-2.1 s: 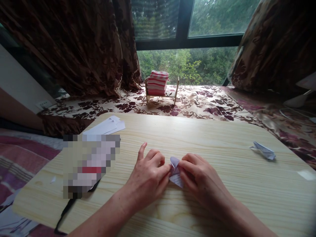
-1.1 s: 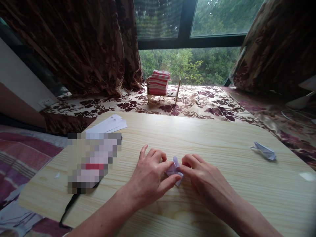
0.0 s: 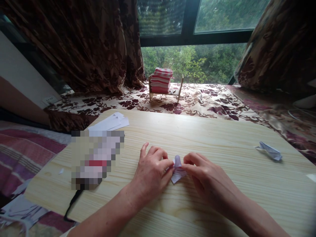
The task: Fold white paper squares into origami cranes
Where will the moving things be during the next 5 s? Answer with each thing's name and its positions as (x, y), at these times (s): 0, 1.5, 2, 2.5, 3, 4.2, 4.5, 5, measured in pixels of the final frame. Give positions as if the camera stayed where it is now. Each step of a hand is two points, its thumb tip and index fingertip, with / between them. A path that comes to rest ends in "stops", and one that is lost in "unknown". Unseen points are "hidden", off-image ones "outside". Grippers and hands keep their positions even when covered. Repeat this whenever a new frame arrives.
right hand: (191, 171)/(180, 176) (195, 177)/(176, 175) (195, 163)/(182, 162) (184, 162)/(182, 167) (188, 163)/(182, 159) (192, 164)/(181, 156) (193, 165)/(184, 160) (190, 169)/(182, 168)

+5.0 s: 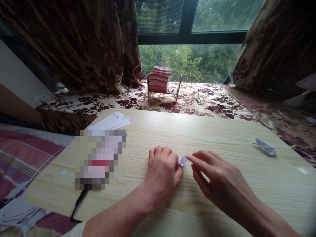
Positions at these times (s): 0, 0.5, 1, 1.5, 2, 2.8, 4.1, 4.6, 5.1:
left hand: (179, 164)/(177, 165) (180, 163)/(177, 166) (179, 165)/(178, 165) (180, 164)/(179, 158) (178, 164)/(179, 158) (179, 164)/(177, 164) (177, 170)/(180, 159) (174, 165)/(177, 161) (174, 157)/(178, 154)
right hand: (196, 166)/(188, 165) (197, 169)/(186, 165) (194, 170)/(187, 174) (190, 165)/(179, 160) (200, 165)/(189, 158) (194, 169)/(180, 162) (195, 172)/(178, 165) (193, 172)/(180, 168) (192, 173)/(178, 167)

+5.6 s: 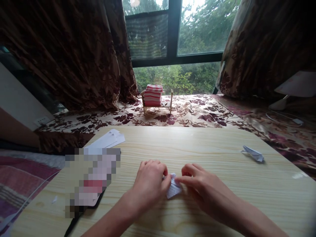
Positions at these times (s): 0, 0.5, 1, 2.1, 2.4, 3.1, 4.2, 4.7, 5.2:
small partly folded white paper square: (172, 186) (173, 187) (171, 179) (171, 176) (171, 168) (173, 165) (175, 163) (172, 166) (173, 162)
left hand: (170, 175)/(168, 180) (169, 179)/(166, 180) (170, 178)/(170, 178) (168, 161)/(176, 169) (168, 167)/(171, 167) (169, 164)/(174, 168) (171, 168)/(175, 171) (173, 168)/(173, 167) (169, 163)/(173, 165)
right hand: (186, 184)/(179, 189) (178, 177)/(175, 177) (176, 174)/(177, 178) (175, 168)/(174, 173) (177, 164)/(175, 167) (178, 162)/(175, 164) (180, 163)/(176, 160) (179, 164)/(176, 164) (181, 159)/(182, 160)

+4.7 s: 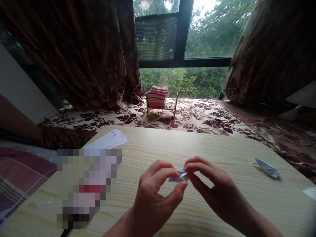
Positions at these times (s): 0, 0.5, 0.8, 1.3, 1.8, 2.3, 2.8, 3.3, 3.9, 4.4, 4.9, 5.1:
small partly folded white paper square: (179, 177) (181, 173) (180, 171) (182, 172) (183, 173) (183, 173) (185, 176) (184, 179) (186, 180) (184, 182) (186, 186) (187, 186)
left hand: (181, 180)/(182, 178) (176, 173)/(182, 176) (176, 173)/(180, 175) (178, 174)/(182, 176) (179, 175)/(183, 176) (178, 176)/(183, 180) (182, 182)/(188, 186) (183, 184)/(188, 187) (179, 180)/(180, 181) (181, 177)/(189, 184) (183, 179)/(190, 188) (182, 176)/(191, 184)
right hand: (188, 175)/(185, 175) (189, 169)/(191, 171) (189, 169)/(188, 167) (189, 170)/(190, 175) (190, 172)/(191, 177) (188, 171)/(189, 175) (189, 172)/(185, 171) (188, 175)/(185, 178) (189, 173)/(187, 177) (187, 175)/(185, 178) (185, 175)/(186, 184) (191, 169)/(188, 182)

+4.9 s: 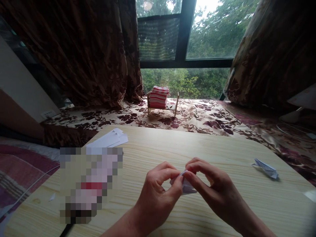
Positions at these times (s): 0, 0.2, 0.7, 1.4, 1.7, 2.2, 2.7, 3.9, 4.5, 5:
small partly folded white paper square: (186, 184) (187, 184) (179, 176) (181, 170) (180, 172) (181, 176) (179, 176) (181, 173) (184, 180) (177, 175)
left hand: (183, 177)/(189, 186) (183, 174)/(191, 182) (185, 172)/(186, 174) (184, 175)/(183, 175) (181, 169)/(182, 177) (181, 169)/(182, 174) (178, 168)/(176, 182) (183, 177)/(188, 189) (186, 180)/(187, 189) (180, 169)/(182, 179)
right hand: (185, 174)/(186, 182) (191, 168)/(188, 181) (186, 175)/(185, 183) (188, 166)/(187, 177) (188, 166)/(188, 181) (182, 171)/(180, 181) (182, 169)/(179, 182) (196, 160)/(186, 172) (187, 167)/(187, 179) (183, 173)/(183, 185)

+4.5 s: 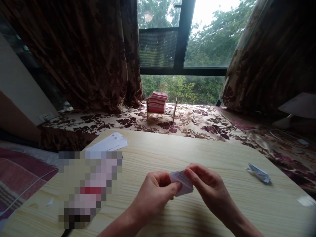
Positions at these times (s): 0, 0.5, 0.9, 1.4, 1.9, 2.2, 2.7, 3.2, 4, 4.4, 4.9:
small partly folded white paper square: (181, 183) (175, 178) (174, 176) (174, 175) (179, 177) (178, 183) (175, 187) (177, 180) (179, 182) (178, 181) (172, 179)
left hand: (183, 184)/(185, 192) (178, 173)/(179, 182) (175, 171)/(177, 180) (174, 170)/(175, 180) (175, 170)/(175, 182) (176, 172)/(176, 177) (174, 171)/(177, 182) (177, 175)/(180, 187) (176, 174)/(174, 185) (175, 174)/(173, 184) (173, 172)/(177, 176)
right hand: (184, 171)/(185, 182) (181, 176)/(181, 189) (181, 176)/(181, 186) (185, 176)/(184, 185) (182, 175)/(181, 188) (180, 179)/(186, 195) (178, 180)/(185, 198) (184, 172)/(187, 192) (183, 175)/(185, 190) (182, 175)/(183, 187) (183, 176)/(180, 165)

